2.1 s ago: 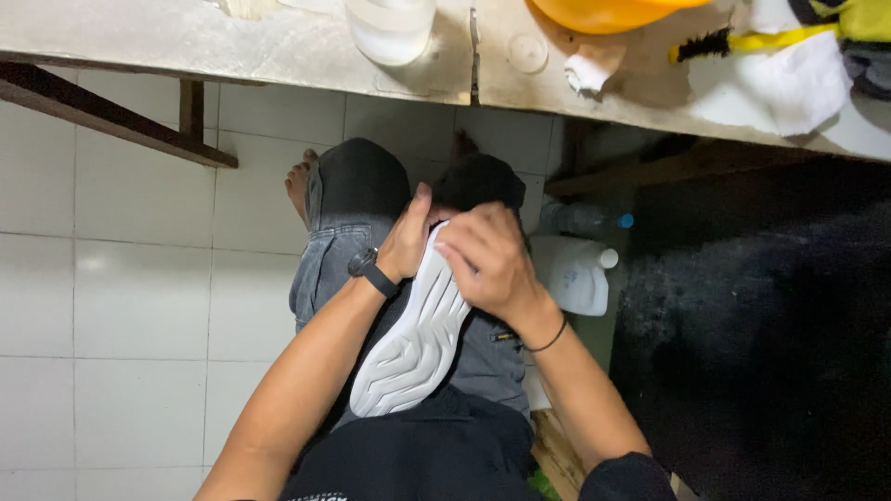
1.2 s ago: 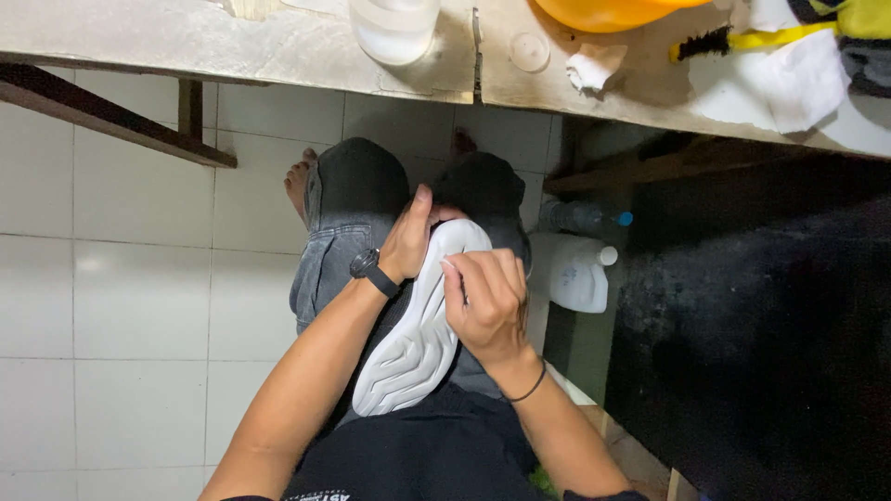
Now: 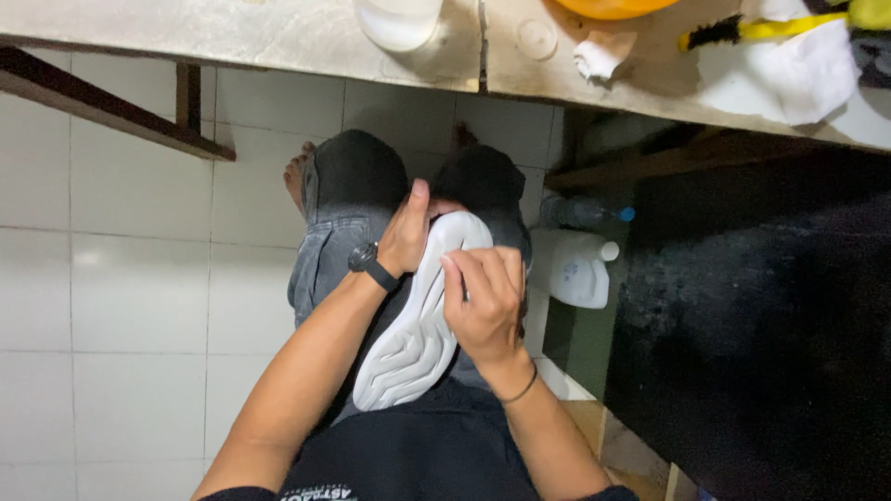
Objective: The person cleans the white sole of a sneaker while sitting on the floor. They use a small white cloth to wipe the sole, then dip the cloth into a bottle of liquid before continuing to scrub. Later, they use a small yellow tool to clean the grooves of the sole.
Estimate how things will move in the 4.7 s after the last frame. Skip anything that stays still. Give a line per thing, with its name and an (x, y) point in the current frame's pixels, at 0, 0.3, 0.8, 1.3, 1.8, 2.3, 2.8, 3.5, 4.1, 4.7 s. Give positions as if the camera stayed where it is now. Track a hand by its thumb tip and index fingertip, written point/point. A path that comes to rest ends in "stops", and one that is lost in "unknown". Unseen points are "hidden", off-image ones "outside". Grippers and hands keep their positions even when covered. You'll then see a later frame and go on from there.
small white cloth wad: (445, 255) (448, 212) (429, 261) (450, 217) (435, 245) (454, 210) (453, 220) hidden hidden hidden
left hand: (415, 181)/(466, 224) (420, 189)/(459, 232) (423, 189)/(467, 228) (422, 186)/(449, 240) (422, 185)/(451, 241) (420, 185)/(452, 239) (428, 183)/(470, 233) (427, 181)/(475, 230) (435, 183)/(476, 226) (436, 182)/(473, 226)
right hand: (443, 254)/(446, 256) (453, 215)/(452, 212) (435, 247)/(436, 244) (455, 222)/(448, 214) (442, 236)/(442, 234) (455, 212)/(455, 214) (457, 224)/(455, 223) (457, 245)/(447, 242) (433, 269)/(431, 263) (425, 284)/(423, 280)

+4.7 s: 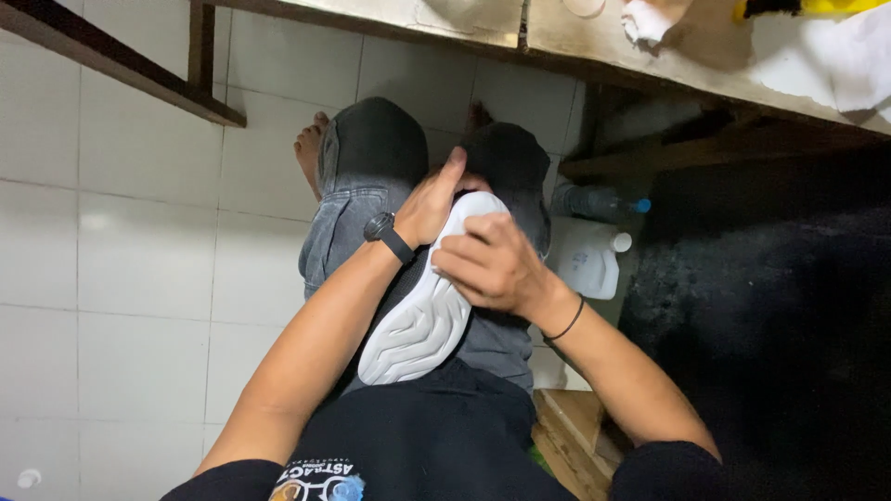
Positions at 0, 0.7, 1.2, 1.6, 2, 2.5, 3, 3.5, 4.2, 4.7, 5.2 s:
left hand: (456, 157)/(490, 206) (456, 160)/(494, 204) (459, 160)/(494, 200) (464, 160)/(493, 200) (469, 164)/(486, 210) (471, 167)/(472, 218) (477, 163)/(440, 200) (476, 165)/(439, 197) (469, 164)/(473, 218) (447, 158)/(491, 206) (452, 161)/(491, 207)
right hand: (440, 261)/(438, 258) (444, 279)/(438, 275) (453, 266)/(445, 258) (442, 308)/(431, 297) (429, 303)/(426, 291) (418, 316)/(416, 305) (415, 318)/(407, 312) (409, 316)/(406, 313) (430, 306)/(426, 294) (479, 214)/(476, 213) (491, 208)/(488, 209)

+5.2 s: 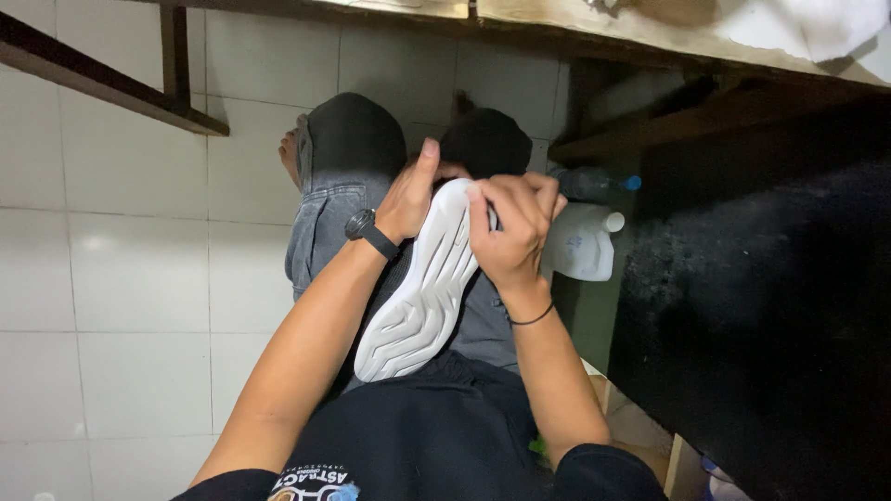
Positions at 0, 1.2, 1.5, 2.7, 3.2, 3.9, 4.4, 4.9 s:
sneaker with white sole: (429, 281) (429, 284) (429, 285) (436, 283) (432, 283) (432, 285) (427, 281) (428, 263)
small white cloth wad: hidden hidden (493, 202) (487, 232) (472, 214) (468, 217) (513, 250) (493, 240)
left hand: (430, 147)/(474, 193) (444, 149)/(470, 195) (447, 151)/(473, 191) (449, 149)/(476, 191) (449, 150)/(473, 191) (454, 149)/(473, 193) (452, 153)/(476, 189) (402, 115)/(460, 148)
right hand: (472, 193)/(469, 194) (494, 218)/(493, 224) (497, 203)/(493, 210) (488, 228)/(486, 228) (477, 217)/(476, 219) (469, 222)/(468, 222) (523, 249)/(509, 246) (508, 245)/(496, 234)

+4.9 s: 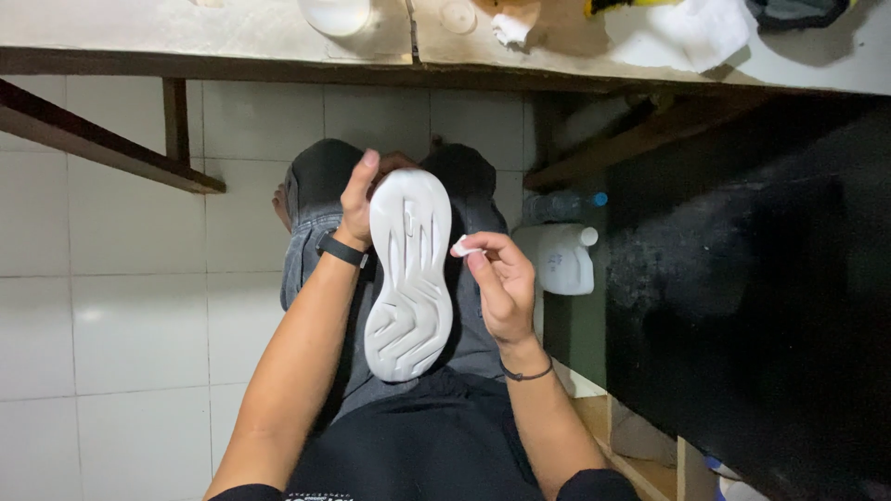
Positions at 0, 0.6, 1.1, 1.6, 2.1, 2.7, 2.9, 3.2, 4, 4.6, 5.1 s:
sneaker with white sole: (411, 276) (386, 247) (370, 244) (360, 243) (356, 256) (364, 252) (366, 248) (369, 244) (389, 246) stops
small white cloth wad: (464, 246) (424, 190) outside outside outside outside outside (356, 38) (378, 237) hidden hidden
clear plastic bottle: (337, 14) (337, 14) (337, 14) outside outside outside outside outside stops
left hand: (377, 148)/(430, 173) (230, 146)/(296, 137) (172, 154)/(260, 127) (157, 153)/(250, 127) (153, 162)/(249, 120) (182, 161)/(267, 137) (203, 160)/(280, 138) (245, 164)/(306, 142) (301, 187)/(334, 157) (305, 194)/(337, 167) (305, 194)/(337, 170)
right hand: (477, 249)/(467, 241) (435, 183)/(436, 168) unknown

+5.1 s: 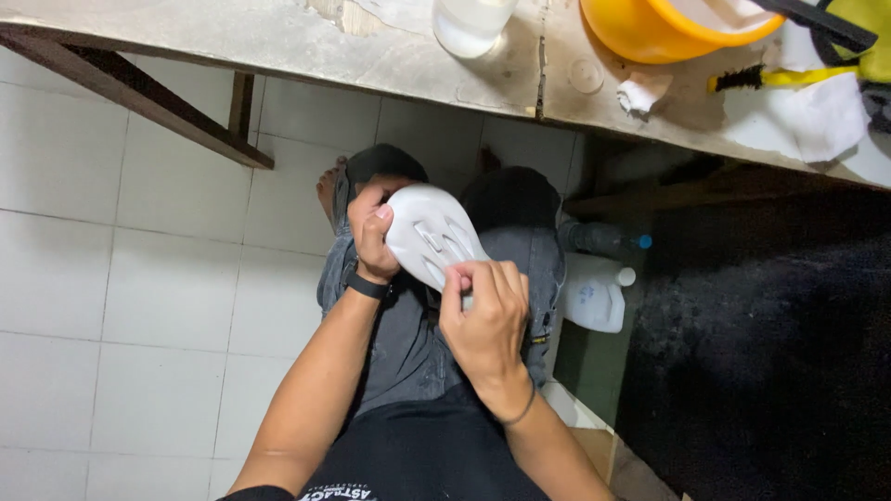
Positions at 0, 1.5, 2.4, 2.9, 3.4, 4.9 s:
small white cloth wad: hidden hidden hidden (478, 264) hidden (466, 232)
left hand: (388, 207)/(418, 185) (411, 212)/(438, 187) (410, 211)/(431, 190) (407, 213)/(431, 190) (405, 219)/(434, 192) (409, 220)/(437, 196)
right hand: (452, 267)/(452, 278) (480, 255)/(483, 258) (461, 231)/(464, 236) (483, 265)/(488, 270) (484, 271)/(489, 274) (471, 236)/(477, 239)

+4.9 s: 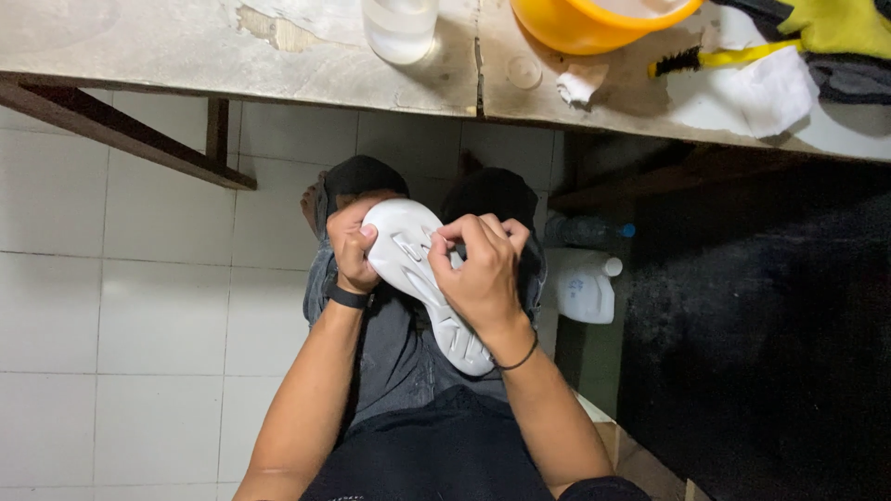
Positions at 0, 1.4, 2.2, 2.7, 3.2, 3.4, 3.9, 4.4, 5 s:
sneaker with white sole: (433, 283) (440, 286) (437, 289) (429, 286) (435, 291) (439, 285) (438, 287) (440, 289) (449, 300)
small white cloth wad: (433, 238) hidden (462, 259) hidden hidden hidden (443, 275) (442, 276) (454, 272)
left hand: (375, 231)/(403, 206) (377, 233)/(406, 210) (369, 233)/(402, 205) (373, 228)/(401, 208) (380, 229)/(407, 202) (382, 228)/(407, 201) (384, 227)/(410, 200) (430, 256)/(396, 196) (449, 217)/(458, 192)
right hand: (439, 241)/(444, 243) (450, 256)/(456, 260) (464, 256)/(467, 254) (417, 260)/(417, 264) (406, 241)/(411, 248) (415, 275)/(416, 277) (443, 281)/(447, 277) (448, 292)/(455, 275) (423, 303)/(466, 255)

